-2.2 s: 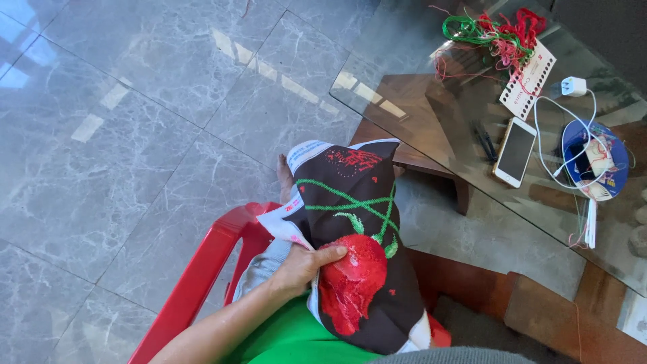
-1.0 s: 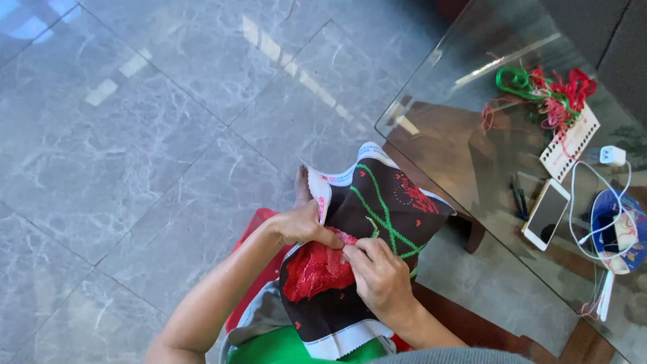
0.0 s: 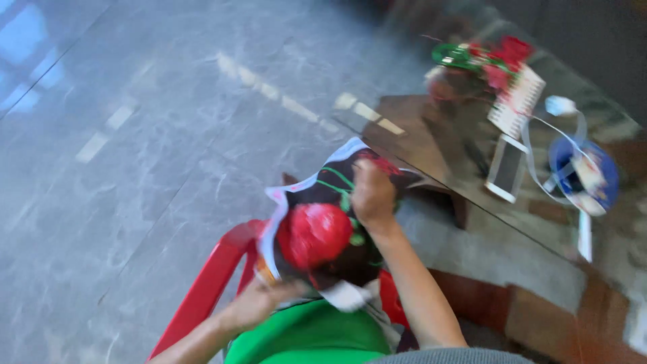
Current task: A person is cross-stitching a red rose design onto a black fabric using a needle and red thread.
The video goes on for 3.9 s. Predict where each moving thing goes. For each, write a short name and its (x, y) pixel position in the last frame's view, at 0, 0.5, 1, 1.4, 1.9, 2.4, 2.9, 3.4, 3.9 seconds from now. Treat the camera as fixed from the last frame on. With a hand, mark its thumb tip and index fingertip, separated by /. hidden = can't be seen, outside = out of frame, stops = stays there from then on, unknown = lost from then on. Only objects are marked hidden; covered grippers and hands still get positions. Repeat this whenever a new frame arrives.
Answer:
black cross-stitch fabric with red rose: (336, 231) (340, 246) (332, 261) (331, 251) (333, 252) (338, 248) (339, 250) stops
needle with red thread: (357, 167) (376, 210) (342, 263) (338, 262) (334, 263) (343, 262) (489, 260) (333, 254) (335, 258)
left hand: (294, 290)/(309, 279) (280, 303)/(291, 251) (291, 257)/(294, 242) (295, 241)/(294, 235) (312, 250)/(311, 246) (320, 247)/(324, 240) (320, 245)/(321, 234) (320, 247)/(326, 235) (324, 255)/(329, 247)
right hand: (358, 173)/(358, 162) (378, 220)/(379, 209) (343, 269)/(346, 265) (342, 267)/(343, 261) (337, 269)/(338, 262) (354, 267)/(350, 260) (499, 256)/(496, 257) (345, 261)/(337, 251) (356, 265)/(339, 257)

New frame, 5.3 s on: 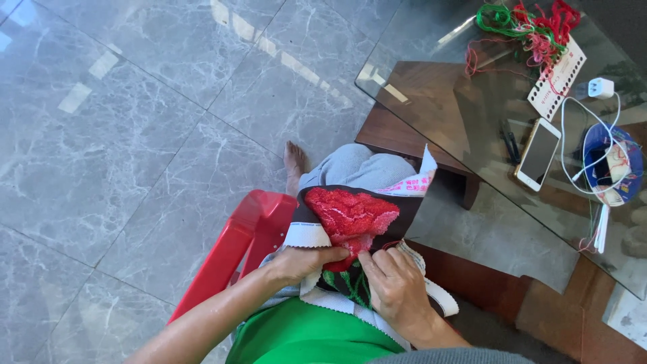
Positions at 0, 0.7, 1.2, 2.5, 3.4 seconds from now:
needle with red thread: (357, 253) (362, 258) (363, 261) (365, 263) (373, 262)
left hand: (349, 251)/(342, 243) (352, 255)/(352, 248) (353, 260)/(358, 244) (356, 261)/(360, 247) (357, 244)/(365, 241)
right hand: (371, 262)/(362, 252) (371, 262)/(369, 257) (370, 266)/(365, 261) (375, 266)/(371, 262) (373, 265)/(375, 258)

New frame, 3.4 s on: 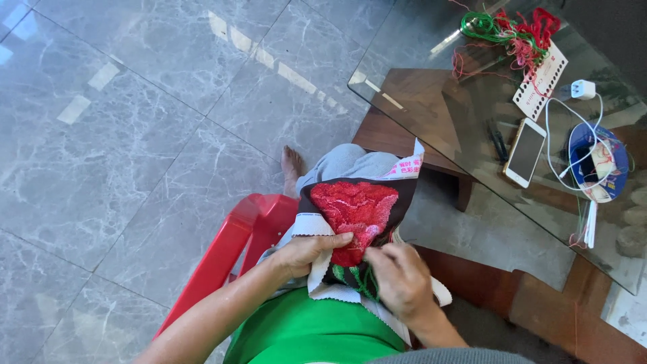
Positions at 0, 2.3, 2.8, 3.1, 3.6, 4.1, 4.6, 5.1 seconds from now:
needle with red thread: (366, 251) (407, 336) (368, 249) stops
left hand: (351, 236)/(359, 234) (361, 240)/(363, 220) (353, 238)/(357, 229) (353, 238)/(356, 229) (354, 239)/(358, 228) (356, 250)/(356, 240) (357, 250)/(360, 238) (358, 249)/(361, 235)
right hand: (366, 255)/(368, 247) (413, 345)/outside (381, 259)/(374, 248) (380, 256)/(372, 245) (381, 254)/(371, 247) (375, 256)/(369, 249) (374, 256)/(365, 250) (379, 256)/(372, 250)

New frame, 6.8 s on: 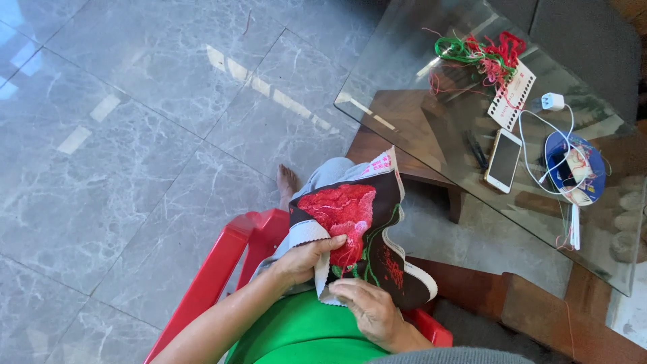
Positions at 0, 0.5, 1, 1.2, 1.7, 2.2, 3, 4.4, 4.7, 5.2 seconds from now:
black cross-stitch fabric with red rose: (354, 236) (361, 244) (360, 246) (360, 250) (360, 249) (349, 234) (338, 228) stops
needle with red thread: (332, 288) (384, 303) (451, 322) (446, 328) outside (394, 251) (369, 294) (331, 245) (382, 186) (381, 159)
left hand: (346, 239)/(350, 237) (362, 236)/(351, 242) (354, 249)/(355, 235) (359, 257)/(327, 274) (355, 253)/(355, 233) (338, 227)/(326, 208) (327, 223)/(325, 217) (323, 226)/(327, 221) (324, 224)/(327, 216) (323, 221)/(322, 216)

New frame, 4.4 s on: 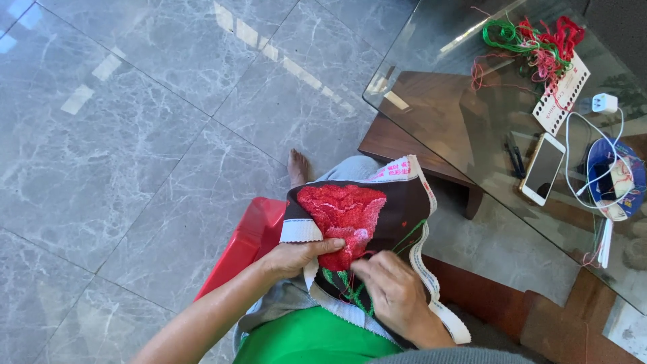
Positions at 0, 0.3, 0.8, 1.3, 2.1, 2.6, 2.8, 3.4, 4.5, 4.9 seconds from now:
needle with red thread: (353, 265) (423, 215) (418, 174) (356, 255) (354, 253) (354, 255) (353, 260) (354, 263) (360, 269) (358, 353)
left hand: (344, 242)/(348, 233) (345, 240)/(347, 227) (345, 239)/(343, 228) (345, 246)/(348, 233) (345, 245)/(350, 234) (346, 248)/(351, 237) (345, 253)/(349, 237) (347, 260)/(347, 245) (361, 249)/(362, 245) (351, 240)/(352, 226)
right hand: (357, 273)/(354, 264) (462, 226)/(463, 225) (437, 173)/(433, 177) (362, 262)/(361, 252) (367, 260)/(358, 251) (362, 259)/(359, 252) (361, 264)/(357, 257) (361, 268)/(356, 262) (359, 275)/(359, 269) outside

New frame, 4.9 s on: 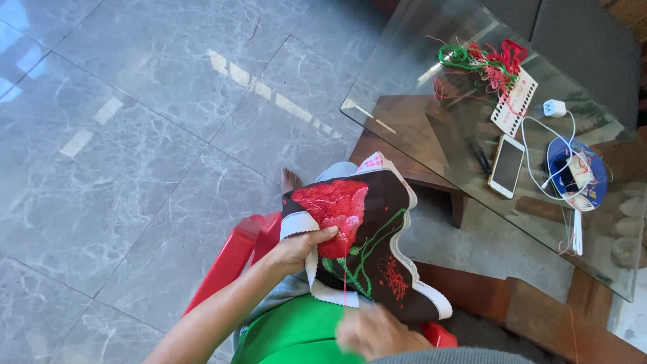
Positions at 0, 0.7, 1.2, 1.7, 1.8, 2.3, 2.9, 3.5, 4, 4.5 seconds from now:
needle with red thread: (345, 318) (361, 252) (350, 246) (350, 246) (350, 246) (350, 247) (349, 249) (349, 252) (353, 250) (355, 251)
left hand: (336, 229)/(338, 220) (340, 244)/(345, 233) (340, 243)/(342, 233) (340, 243)/(343, 233) (340, 244)/(343, 232) (341, 245)/(340, 232) (342, 246)/(344, 235) stops
right hand: (348, 353)/(348, 344) (370, 261)/(362, 254) (358, 255)/(354, 243) (362, 255)/(353, 244) (361, 254)/(354, 245) (365, 252)/(354, 245) (356, 254)/(349, 249) (354, 257)/(349, 251) (363, 255)/(356, 248) (365, 253)/(359, 248)

